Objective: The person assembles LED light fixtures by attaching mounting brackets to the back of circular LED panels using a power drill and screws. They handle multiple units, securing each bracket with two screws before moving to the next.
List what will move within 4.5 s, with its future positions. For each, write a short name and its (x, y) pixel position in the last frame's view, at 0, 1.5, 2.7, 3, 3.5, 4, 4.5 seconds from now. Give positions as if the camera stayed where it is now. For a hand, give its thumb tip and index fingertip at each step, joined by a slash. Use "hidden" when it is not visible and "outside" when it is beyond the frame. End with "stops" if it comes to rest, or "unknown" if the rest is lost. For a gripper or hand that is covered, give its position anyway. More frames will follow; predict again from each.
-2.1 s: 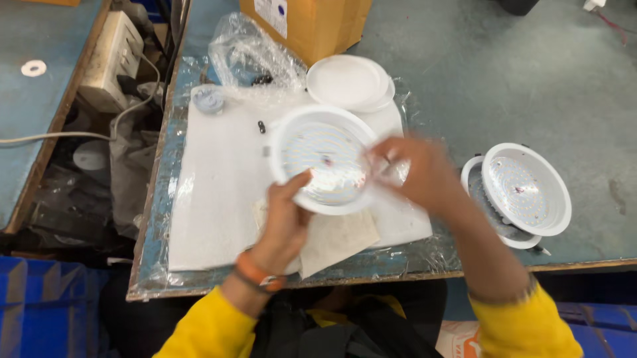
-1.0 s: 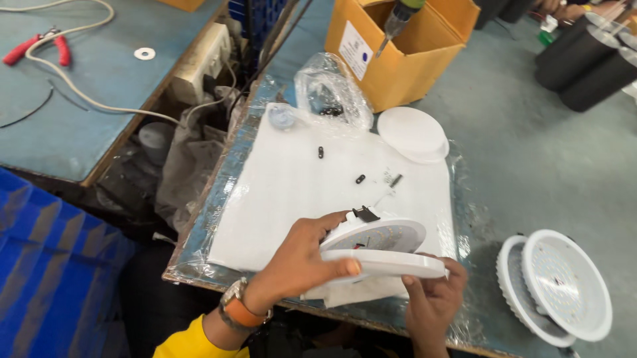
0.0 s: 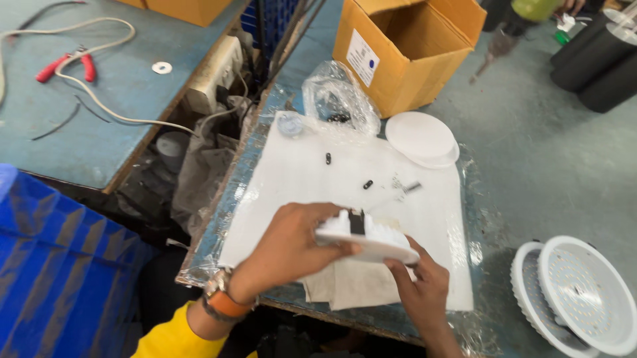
round white LED light fixture: (365, 239) (336, 278) (365, 271) (366, 271) (380, 270) (379, 270) (373, 270)
small silver screw: hidden hidden (388, 182) (439, 193) (393, 273) (389, 273) (384, 273)
left hand: (355, 250)/(352, 214) (335, 294)/(330, 233) (359, 292)/(378, 231) (371, 294)/(384, 226) (373, 284)/(393, 215) stops
right hand: (385, 260)/(396, 238) (343, 295)/(352, 264) (394, 187)/(392, 185) (444, 181)/(441, 183) (401, 277)/(395, 268) (403, 280)/(391, 266) (397, 277)/(389, 267)

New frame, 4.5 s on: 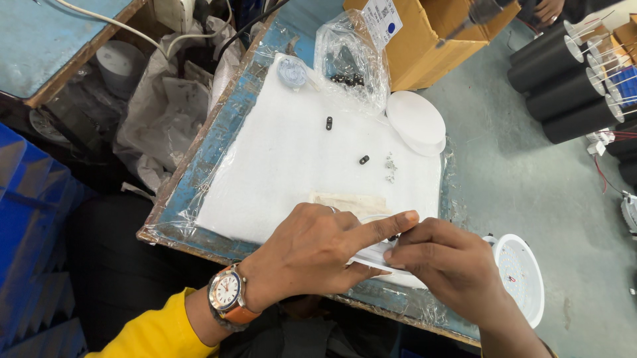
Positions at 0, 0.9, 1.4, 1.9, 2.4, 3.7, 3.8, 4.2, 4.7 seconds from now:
round white LED light fixture: (378, 255) (381, 254) (373, 250) (379, 249) (384, 253) (377, 244) (377, 243) (380, 244) (364, 244)
green electric screwdriver: (483, 12) (483, 12) outside (584, 267) (552, 268) (543, 273) (544, 272) (522, 276) (575, 210)
left hand: (373, 273)/(414, 209) (372, 269)/(417, 207) (392, 275)/(415, 209) (383, 274)/(420, 209) (377, 270)/(422, 210) (389, 265)/(407, 197) (390, 265)/(408, 198) (391, 267)/(413, 199) (362, 268)/(371, 189)
right hand: (397, 264)/(393, 254) (419, 264)/(414, 248) outside outside outside outside outside (636, 325)/(631, 323) outside/(626, 173)

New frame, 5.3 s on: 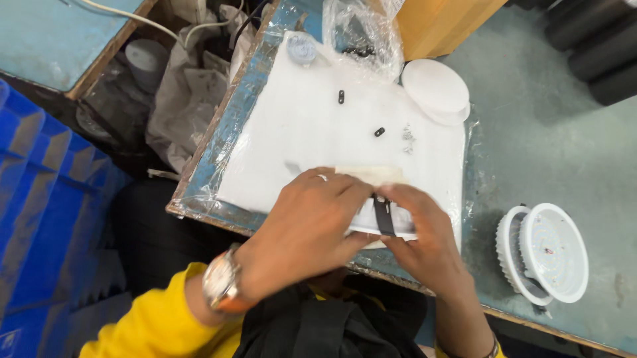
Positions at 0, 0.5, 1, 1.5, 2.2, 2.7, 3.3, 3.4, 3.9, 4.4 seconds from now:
round white LED light fixture: (368, 216) (382, 222) (369, 228) (376, 221) (380, 230) (380, 228) (381, 228) (382, 227) stops
green electric screwdriver: hidden hidden outside outside outside outside outside outside (554, 228) (551, 230)
small silver screw: hidden hidden hidden (404, 129) (389, 227) (386, 230) (394, 231) (396, 231) (399, 230) (401, 232)
left hand: (383, 237)/(374, 192) (394, 247)/(389, 157) (363, 253)/(391, 187) (377, 242)/(401, 179) (377, 252)/(403, 183) (380, 250)/(410, 183) (387, 249)/(414, 187) (388, 249)/(415, 188) (393, 249)/(422, 186) (392, 251)/(423, 187)
right hand: (385, 229)/(401, 187) (397, 216)/(400, 196) (433, 133)/(431, 132) (406, 131)/(404, 124) (407, 231)/(398, 224) (401, 237)/(388, 228) outside outside (617, 231)/(628, 220) (607, 211)/(621, 193)

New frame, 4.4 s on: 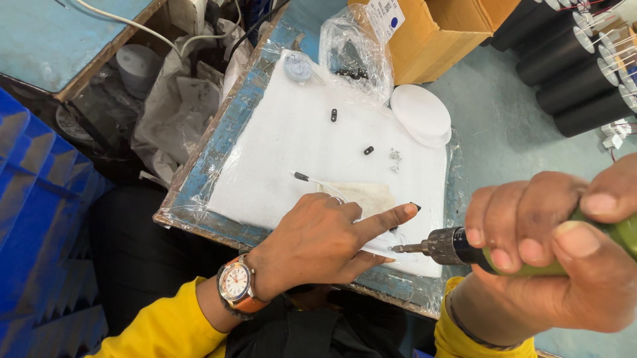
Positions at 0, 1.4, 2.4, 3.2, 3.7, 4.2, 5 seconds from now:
round white LED light fixture: (376, 244) (324, 270) (347, 221) (345, 215) stops
green electric screwdriver: (532, 249) hidden hidden outside stops
left hand: (381, 267)/(412, 205) (310, 291)/(323, 283) (340, 253)/(344, 203) (331, 258)/(345, 212) (331, 256)/(344, 208) (333, 255)/(343, 202) (335, 255)/(349, 197)
right hand: (578, 233)/(590, 217) (427, 217)/(436, 189) (361, 216)/(362, 201) (354, 207)/(354, 203) (355, 206)/(356, 204) (355, 211)/(357, 207) (345, 248)/(347, 239)

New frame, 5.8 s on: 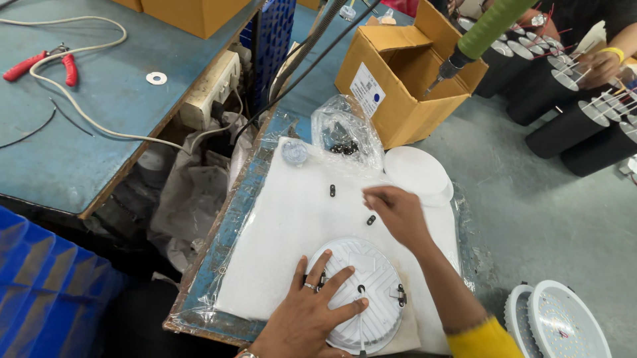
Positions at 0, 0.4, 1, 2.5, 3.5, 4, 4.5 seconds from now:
green electric screwdriver: (490, 28) (490, 28) (490, 28) hidden hidden (489, 76) (507, 270)
small black two-hole clamp: (332, 190) (335, 193) (388, 289) (362, 301) (360, 299) (362, 300) (365, 302)
left hand: (358, 357)/(362, 308) outside/(366, 310) outside/(365, 311) outside/(364, 321) (355, 308)/(355, 307) stops
right hand: (371, 199)/(366, 192) (337, 190)/(338, 187) (396, 296)/(399, 291) (372, 308)/(369, 297) unknown

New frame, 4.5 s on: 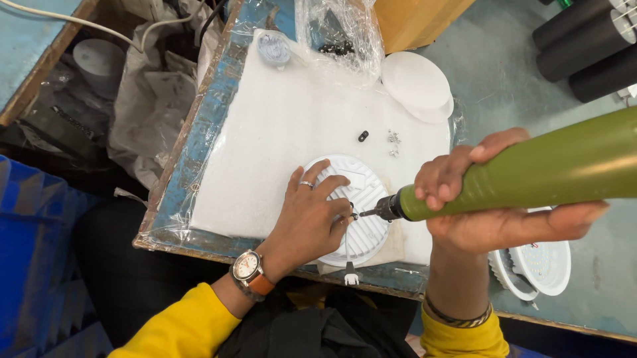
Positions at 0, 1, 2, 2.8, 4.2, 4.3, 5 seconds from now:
green electric screwdriver: (523, 174) (513, 194) (510, 208) (510, 209) (526, 193) (524, 190) (510, 191)
left hand: (342, 220)/(343, 217) (342, 219)/(343, 218) (345, 221)/(344, 218) (349, 222)/(347, 217) (357, 233)/(346, 213) (358, 236)/(346, 211) (362, 239)/(348, 211)
right hand: (624, 227)/(480, 174) (562, 255)/(457, 184) (577, 267)/(467, 185) (603, 277)/(479, 192) (635, 252)/(492, 186) (623, 248)/(486, 184) (604, 240)/(468, 186)

